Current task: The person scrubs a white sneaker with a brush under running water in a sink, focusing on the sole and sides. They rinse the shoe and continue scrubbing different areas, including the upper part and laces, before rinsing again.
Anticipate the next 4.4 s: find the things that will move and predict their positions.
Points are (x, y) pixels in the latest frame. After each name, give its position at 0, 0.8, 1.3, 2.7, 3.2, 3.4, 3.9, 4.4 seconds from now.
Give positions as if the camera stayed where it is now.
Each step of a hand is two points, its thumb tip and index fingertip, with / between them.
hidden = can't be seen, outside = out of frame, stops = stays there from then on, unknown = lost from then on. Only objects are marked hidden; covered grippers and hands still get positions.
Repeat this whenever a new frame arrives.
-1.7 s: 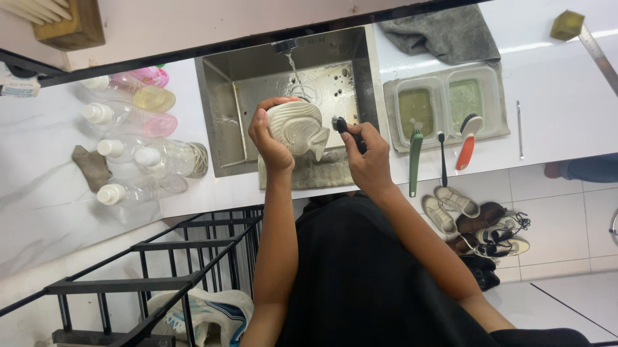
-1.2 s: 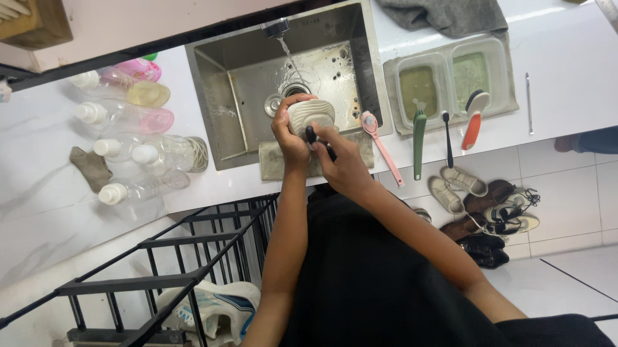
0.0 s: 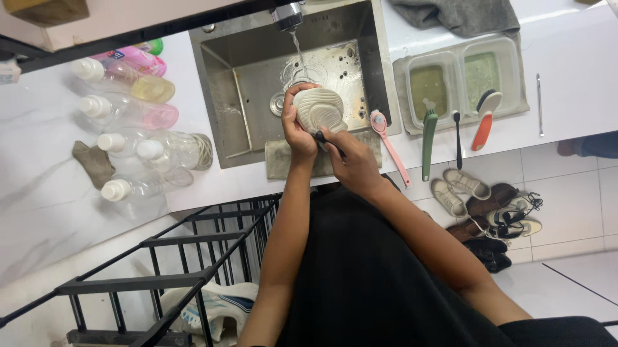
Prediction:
white sneaker with blue stripes: (320, 111) (321, 113) (319, 111) (317, 112) (320, 113) (322, 118) (329, 126) (333, 126)
black scrubbing brush: (329, 144) (332, 150) (326, 122) (327, 139) (333, 152) (346, 132) (359, 122) (360, 119)
left hand: (291, 108)/(308, 87) (296, 99)/(314, 89) (295, 100)/(314, 91) (289, 94)/(307, 86) (287, 93)/(305, 85) (298, 101)/(315, 93) (301, 111)/(319, 102) (305, 105)/(325, 99)
right hand: (326, 144)/(320, 135) (328, 147)/(324, 142) (326, 122)/(320, 116) (327, 141)/(321, 135) (331, 151)/(327, 146) (341, 128)/(338, 121) (359, 123)/(358, 116) (353, 119)/(354, 109)

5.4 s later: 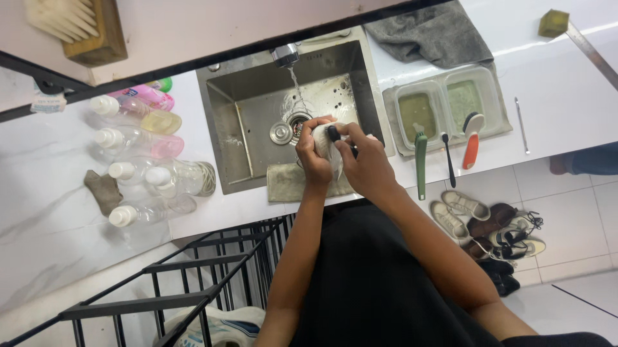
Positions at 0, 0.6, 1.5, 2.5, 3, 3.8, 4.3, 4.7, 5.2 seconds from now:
white sneaker with blue stripes: (326, 145) (331, 137) (328, 139) (321, 139) (323, 139) (334, 134) stops
black scrubbing brush: (342, 141) (337, 152) (336, 147) (341, 148) (339, 147) (354, 152) (349, 155) (350, 157) (352, 163)
left hand: (308, 135)/(330, 125) (298, 138)/(336, 118) (297, 139)/(336, 120) (284, 136)/(316, 115) (305, 137)/(321, 116) (315, 131)/(330, 111) (317, 130)/(325, 109) (320, 130)/(330, 108) (314, 132)/(326, 109)
right hand: (337, 143)/(336, 133) (337, 153)/(331, 149) (335, 152)/(336, 144) (337, 149)/(339, 143) (334, 148)/(336, 144) (350, 153)/(352, 147) (344, 155)/(348, 153) (345, 157)/(346, 153) (348, 162)/(351, 159)

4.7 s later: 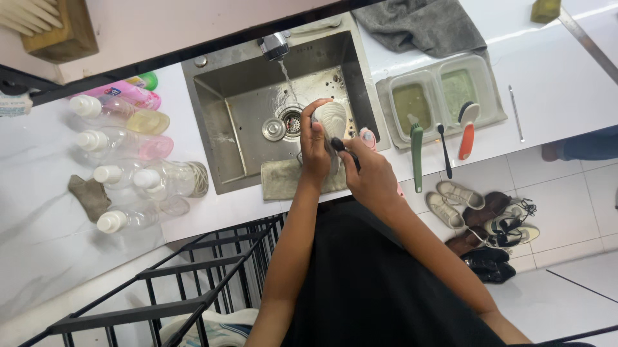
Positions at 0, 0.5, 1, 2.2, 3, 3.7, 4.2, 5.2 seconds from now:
white sneaker with blue stripes: (331, 125) (330, 127) (332, 127) (335, 139) (332, 143) (326, 143) (326, 143) (325, 148)
black scrubbing brush: (346, 151) (348, 157) (343, 149) (365, 129) (356, 125) (365, 131) (359, 130) (354, 127)
left hand: (314, 125)/(324, 101) (308, 126)/(319, 103) (311, 129)/(323, 105) (307, 127)/(327, 115) (305, 129)/(327, 120) (297, 129)/(320, 120) (298, 128)/(319, 119) (294, 132)/(316, 123)
right hand: (341, 152)/(342, 147) (345, 157)/(347, 154) (338, 150)/(340, 146) (364, 129)/(362, 129) (348, 123)/(349, 121) (357, 128)/(357, 129) (351, 127)/(348, 126) (347, 124)/(343, 125)

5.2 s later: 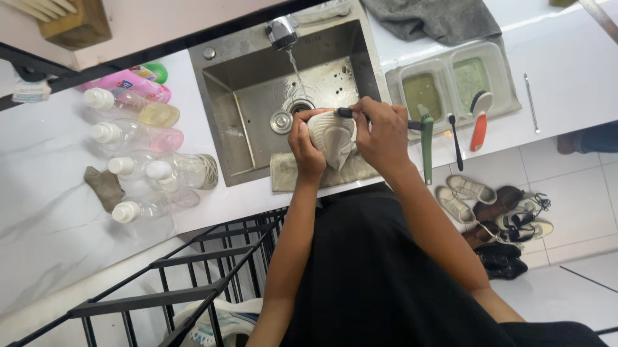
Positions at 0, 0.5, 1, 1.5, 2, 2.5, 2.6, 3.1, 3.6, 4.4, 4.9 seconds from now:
white sneaker with blue stripes: (333, 138) (334, 140) (335, 140) (334, 141) (340, 145) (333, 144) (331, 147) (336, 144) (338, 140) (313, 93) (312, 80)
black scrubbing brush: (363, 116) (360, 125) (356, 132) (368, 135) (366, 137) (362, 151) (359, 144) (367, 153) (362, 142) (382, 131) (378, 132)
left hand: (302, 121)/(324, 112) (307, 123)/(331, 115) (310, 123)/(334, 116) (300, 121)/(324, 114) (334, 120)/(342, 114) (319, 114)/(330, 113) (323, 117)/(335, 118) (325, 113)/(337, 115) (328, 110)/(337, 114) (311, 69)/(299, 61) (285, 40)/(278, 42)
right hand: (356, 113)/(352, 114) (351, 121)/(348, 122) (353, 127)/(350, 130) (364, 136)/(360, 135) (361, 136)/(356, 128) (357, 153)/(357, 151) (354, 146)/(350, 143) (361, 155)/(360, 155) (358, 140)/(358, 143) (379, 135)/(379, 130) (375, 137)/(374, 129)

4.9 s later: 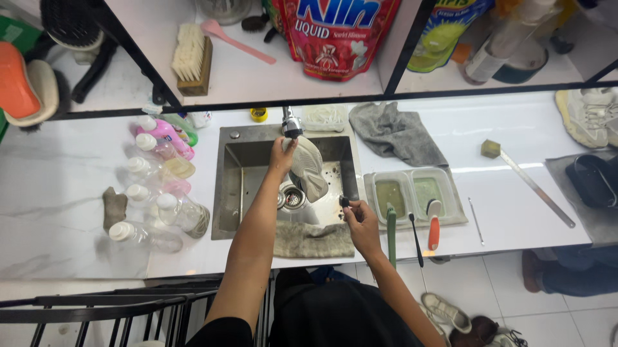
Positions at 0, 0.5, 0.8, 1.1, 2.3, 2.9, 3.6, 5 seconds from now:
white sneaker with blue stripes: (308, 168) (304, 168) (307, 167) (305, 164) (280, 175) (279, 174) (285, 175) (279, 174)
black scrubbing brush: (349, 206) (343, 208) (339, 207) (342, 208) (319, 168) (313, 161) (318, 169) (328, 189)
left hand: (295, 137)/(289, 139) (294, 143)/(290, 139) (291, 141)/(291, 135) (280, 136)/(280, 136) (246, 189)/(244, 185) (251, 182)/(248, 192) (255, 187)/(267, 188) (244, 182)/(248, 188)
right hand: (345, 209)/(346, 204) (337, 209)/(337, 206) (336, 209)/(334, 206) (339, 210)/(339, 207) (304, 158)/(311, 156) (301, 147)/(302, 151) (299, 156)/(306, 157) (315, 166)/(322, 173)

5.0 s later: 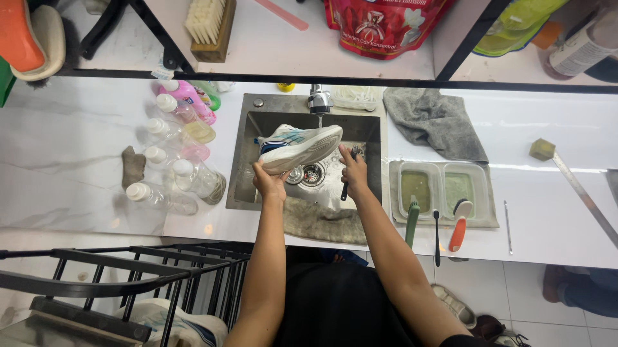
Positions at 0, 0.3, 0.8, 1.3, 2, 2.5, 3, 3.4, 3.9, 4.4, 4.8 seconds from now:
white sneaker with blue stripes: (298, 148) (306, 157) (322, 169) (327, 192) (322, 189) (349, 186) (350, 194) (331, 181) (322, 186) stops
black scrubbing brush: (350, 172) (348, 158) (357, 158) (338, 150) (333, 163) (404, 183) (424, 178) (374, 199) (349, 211) (348, 202) (347, 203)
left hand: (261, 154)/(265, 160) (273, 172)/(276, 167) (311, 183)/(297, 180) (327, 201)/(315, 211) (322, 201)/(315, 215) (347, 193)/(341, 203) (351, 211)/(342, 219) (338, 203)/(326, 215) (328, 204)/(321, 220) (331, 204)/(323, 220) (335, 206)/(325, 223)
right hand: (339, 145)/(345, 152) (336, 134)/(340, 141) (348, 134)/(349, 143) (338, 156)/(337, 144) (335, 167)/(334, 164) (406, 194)/(408, 184) (431, 185)/(433, 183) (376, 205)/(376, 199) (352, 215)/(353, 217) (351, 208)/(351, 209) (348, 209)/(349, 210)

